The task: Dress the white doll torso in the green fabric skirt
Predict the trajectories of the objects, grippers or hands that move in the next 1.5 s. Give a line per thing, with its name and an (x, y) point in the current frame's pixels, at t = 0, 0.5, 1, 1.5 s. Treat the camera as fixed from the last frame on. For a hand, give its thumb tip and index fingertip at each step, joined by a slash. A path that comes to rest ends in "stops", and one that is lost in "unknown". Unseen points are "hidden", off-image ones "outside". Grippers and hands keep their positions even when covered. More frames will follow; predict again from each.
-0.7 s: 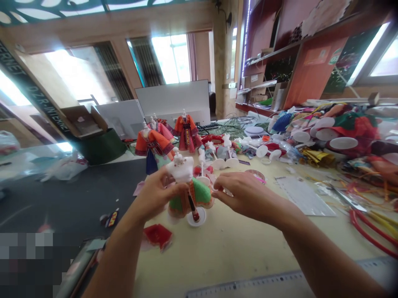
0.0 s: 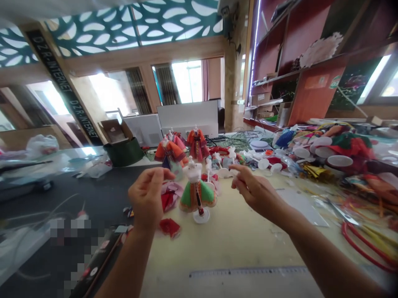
left hand: (161, 171)/(166, 174) (176, 218)/(175, 213) (186, 177)/(183, 161) (191, 175)/(192, 169)
right hand: (237, 181)/(229, 169) (263, 237)/(258, 240) (228, 195)/(224, 188) (193, 176)/(195, 168)

